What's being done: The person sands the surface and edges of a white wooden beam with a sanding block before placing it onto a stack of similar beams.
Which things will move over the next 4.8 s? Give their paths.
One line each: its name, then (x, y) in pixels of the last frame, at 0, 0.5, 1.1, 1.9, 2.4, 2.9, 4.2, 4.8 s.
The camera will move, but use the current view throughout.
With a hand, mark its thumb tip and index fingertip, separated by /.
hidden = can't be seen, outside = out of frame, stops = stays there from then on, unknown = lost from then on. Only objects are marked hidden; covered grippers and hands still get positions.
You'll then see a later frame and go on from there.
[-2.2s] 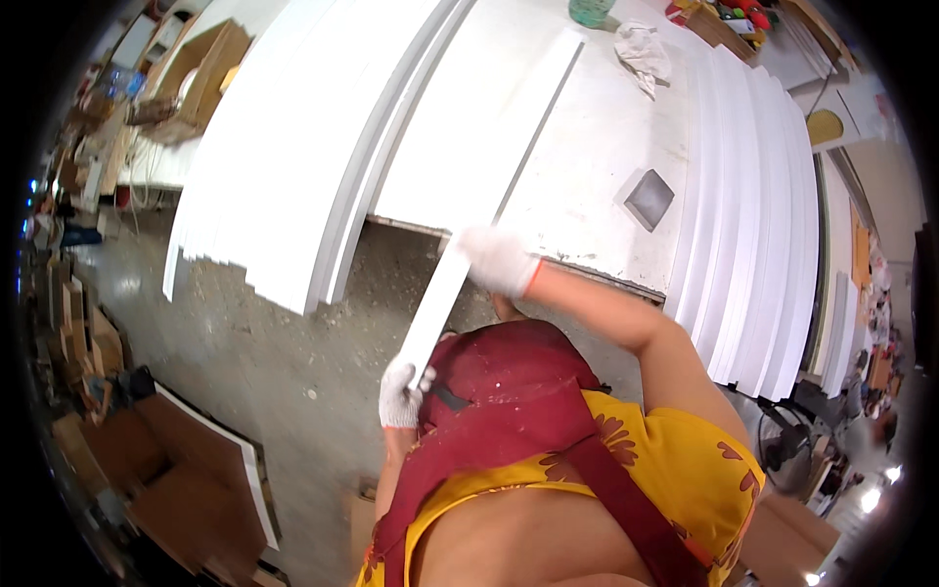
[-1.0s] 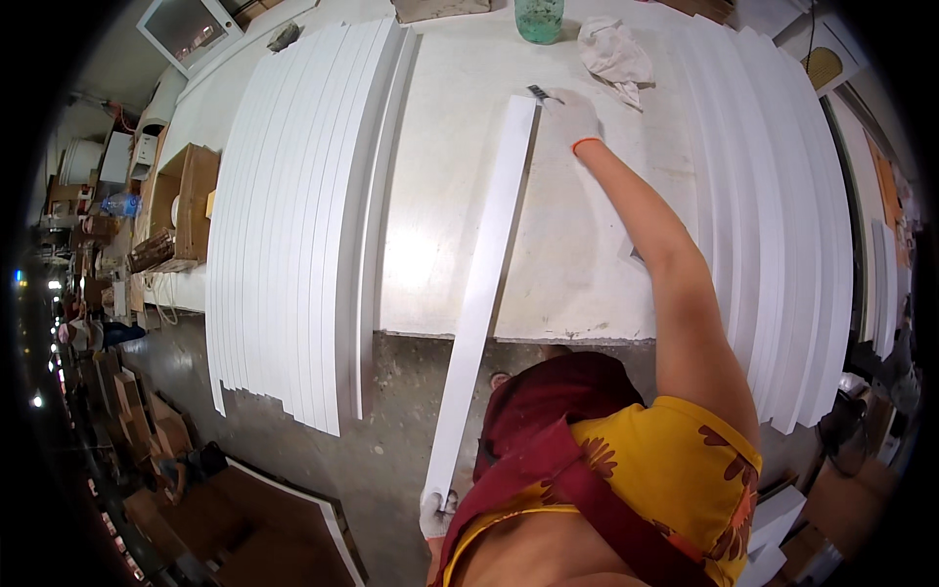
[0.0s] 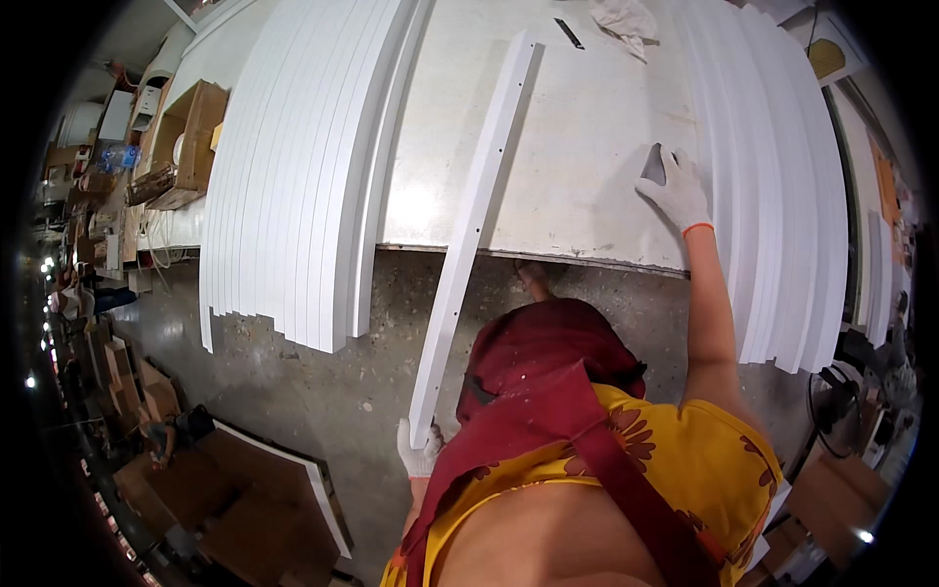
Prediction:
white wooden beam: (462, 249) (486, 236) (492, 238) (492, 233) (492, 230) (485, 261) (470, 252) (466, 260)
gray sanding block: (656, 167) (594, 111) (513, 54) (469, 217) (472, 164) (475, 111) (378, 408) (394, 414)
left hand: (399, 424)/(428, 419) (433, 421)/(446, 410) (434, 436)/(446, 421) unknown
right hand: (642, 183)/(663, 149) (475, 305)/(451, 295) (517, 84)/(506, 67) (487, 227)/(463, 219) (458, 247)/(444, 238) (496, 130)/(481, 117) (449, 364)/(433, 364) (472, 359)/(446, 356)

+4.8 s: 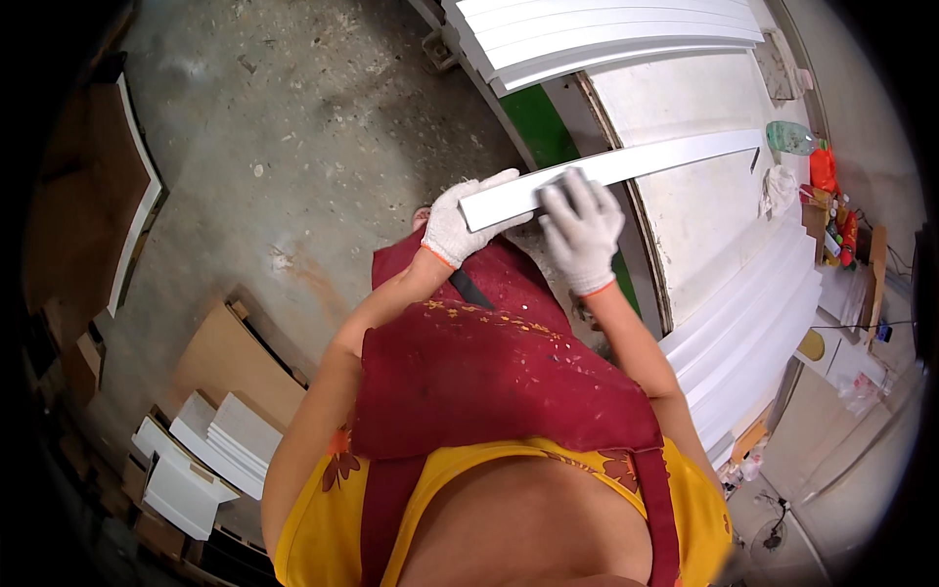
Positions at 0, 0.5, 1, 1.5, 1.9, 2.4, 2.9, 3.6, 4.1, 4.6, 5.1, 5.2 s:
white wooden beam: (624, 163) (621, 163) (621, 165) (621, 164) (618, 165) (620, 163) (609, 166) (590, 179) (614, 175) (576, 181) (591, 179) (591, 179)
gray sanding block: (560, 192) (529, 208) (488, 211) (517, 185) (488, 207) (497, 185) (631, 159) (618, 143) (648, 142) (628, 154) (750, 144) (724, 141)
left hand: (474, 186)/(509, 175) (474, 185)/(513, 175) (484, 192)/(518, 180) (509, 211)/(519, 197) (495, 199)/(519, 185) (501, 201)/(517, 182) (480, 188)/(516, 184) (506, 231)/(503, 195) (494, 237)/(495, 197) (412, 266)/(400, 228) (398, 270)/(392, 235) (394, 259)/(394, 232)
right hand: (542, 221)/(537, 196) (531, 239)/(519, 215) (493, 237)/(477, 214) (509, 213)/(500, 189) (488, 252)/(464, 229) (492, 228)/(483, 197) (619, 176)/(628, 150) (588, 164)/(590, 140) (619, 155)/(624, 134) (615, 176)/(613, 162) (740, 141)/(751, 134) (713, 142)/(718, 132)

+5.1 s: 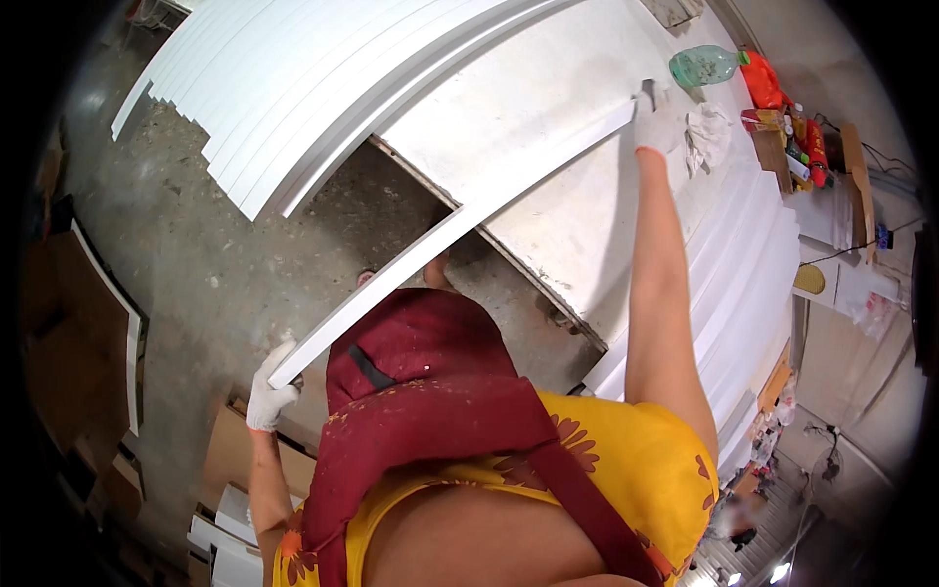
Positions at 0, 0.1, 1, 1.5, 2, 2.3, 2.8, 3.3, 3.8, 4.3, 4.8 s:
gray sanding block: (648, 94) (602, 111) (611, 103) (503, 168) (645, 82) (623, 99) (603, 128) (613, 132) (619, 128) (613, 124) (525, 146)
left hand: (298, 385)/(293, 349) (291, 377)/(293, 347) (282, 372)/(289, 349) (286, 373)/(292, 349) (308, 395)/(300, 364) (314, 384)/(290, 355) (309, 387)/(290, 357) (307, 390)/(290, 362) (305, 398)/(291, 366) (309, 407)/(297, 371) (311, 396)/(295, 364)
right hand: (634, 97)/(647, 82) (588, 118)/(592, 103) (601, 109)/(608, 89) (501, 199)/(495, 180) (645, 80)/(651, 67) (611, 107)/(620, 90) (593, 138)/(596, 118) (609, 138)/(623, 118) (610, 134)/(628, 118) (605, 131)/(618, 111) (533, 159)/(519, 139)

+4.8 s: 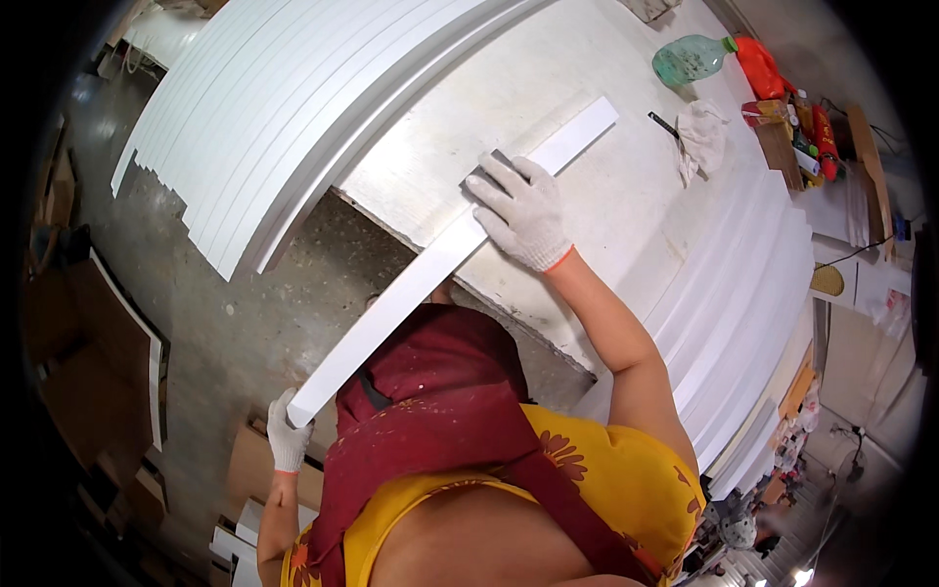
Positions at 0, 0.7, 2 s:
gray sanding block: (490, 178) (586, 102) (541, 155)
left hand: (308, 423)/(293, 394) (312, 416)/(295, 389) (324, 395)/(304, 370)
right hand: (499, 191)/(483, 172) (584, 111)/(584, 94) (509, 178)/(510, 151)

